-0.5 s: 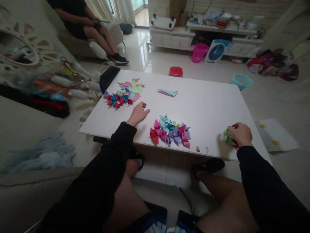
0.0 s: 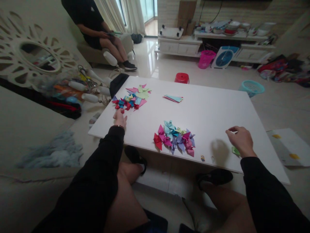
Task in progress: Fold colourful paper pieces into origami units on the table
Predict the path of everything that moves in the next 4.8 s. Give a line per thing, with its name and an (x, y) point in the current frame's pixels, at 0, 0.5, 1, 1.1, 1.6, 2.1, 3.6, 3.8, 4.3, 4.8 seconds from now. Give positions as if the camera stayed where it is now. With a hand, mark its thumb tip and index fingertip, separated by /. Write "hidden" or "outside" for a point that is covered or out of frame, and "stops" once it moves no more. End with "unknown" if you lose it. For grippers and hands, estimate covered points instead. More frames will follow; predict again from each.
dark red folded paper piece: hidden hidden (189, 128) (194, 132) (195, 134) (196, 135) (196, 137) (196, 137) (196, 135) (194, 132)
right hand: (228, 131)/(229, 132) (226, 130)/(226, 131) (213, 129)/(212, 130) (208, 131)/(207, 132) (199, 138)/(199, 135) (200, 136)/(200, 134) (200, 136)/(201, 139) (200, 136)/(200, 139) (202, 134)/(201, 133) (201, 134)/(199, 134)

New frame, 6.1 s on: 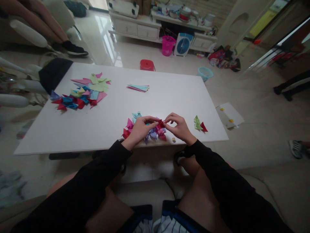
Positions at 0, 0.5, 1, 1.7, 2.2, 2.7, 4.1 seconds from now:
dark red folded paper piece: (161, 124) (204, 117) (202, 120) hidden hidden hidden (202, 120)
dark red folded paper piece: hidden hidden hidden hidden hidden (107, 98) (166, 129)
left hand: (160, 123)/(160, 121) (157, 123)/(156, 120) (155, 124)/(155, 121) (126, 111)/(125, 107) (105, 104)/(100, 101) (112, 105)/(113, 103) (162, 131)/(167, 131)
right hand: (163, 123)/(164, 125) (207, 117)/(207, 117) (205, 120)/(205, 121) (197, 114)/(198, 115) (192, 112)/(192, 113) (191, 112)/(190, 113) (166, 130)/(166, 131)

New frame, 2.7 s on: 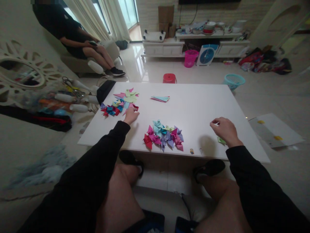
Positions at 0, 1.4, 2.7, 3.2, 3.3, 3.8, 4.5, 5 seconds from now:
dark red folded paper piece: (135, 108) (183, 138) hidden hidden hidden hidden hidden hidden
dark red folded paper piece: hidden hidden hidden hidden hidden (154, 110) (188, 131) (187, 131)
left hand: (138, 113)/(139, 111) (178, 139)/(184, 140) (139, 116)/(137, 113) unknown
right hand: (212, 123)/(211, 124) (183, 139)/(183, 140) (207, 128)/(209, 128) (206, 128)/(206, 128) (205, 127)/(205, 128) (201, 125)/(200, 126) (189, 133)/(191, 134) (189, 134)/(190, 135)

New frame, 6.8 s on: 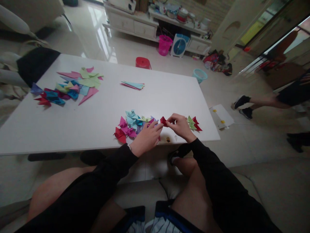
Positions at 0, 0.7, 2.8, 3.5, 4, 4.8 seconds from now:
dark red folded paper piece: (164, 121) (186, 122) stops
blue folded paper piece: hidden hidden (88, 98) (170, 141) (167, 140) (195, 131)
left hand: (158, 137)/(163, 130) (157, 137)/(161, 134) (96, 104)/(96, 103) (161, 137)/(167, 137) (159, 138)/(165, 138) (157, 132)/(164, 131)
right hand: (166, 122)/(168, 124) (189, 123)/(188, 123) (188, 121)/(187, 122) (185, 129)/(184, 130) (167, 137)/(167, 138) (196, 132)/(196, 131)

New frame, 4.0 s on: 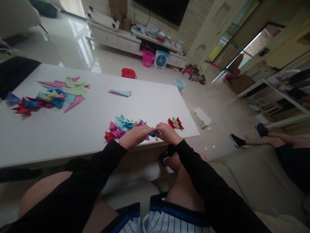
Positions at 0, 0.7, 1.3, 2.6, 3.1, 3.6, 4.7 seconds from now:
blue folded paper piece: (154, 133) (178, 129) stops
left hand: (147, 135)/(153, 134) (145, 130)/(151, 129) (145, 130)/(150, 130) (98, 111)/(97, 107) unknown
right hand: (154, 134)/(154, 135) (179, 130)/(179, 130) (179, 129)/(179, 129) (139, 133)/(132, 126) (141, 131)/(135, 129) (142, 132)/(140, 133) (143, 132)/(142, 135)

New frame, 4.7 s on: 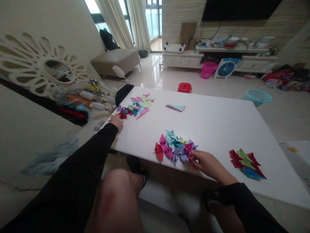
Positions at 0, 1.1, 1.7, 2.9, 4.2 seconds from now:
dark red folded paper piece: hidden (195, 142) (195, 144) (195, 143) (241, 144)
left hand: (124, 121)/(123, 120) (191, 143)/(195, 145) (192, 146)/(195, 146) (193, 146)/(196, 148) (193, 143)/(197, 141)
right hand: (193, 159)/(191, 161) (199, 148)/(198, 147) (200, 148)/(198, 148) (198, 148)/(197, 149) (242, 145)/(241, 147)

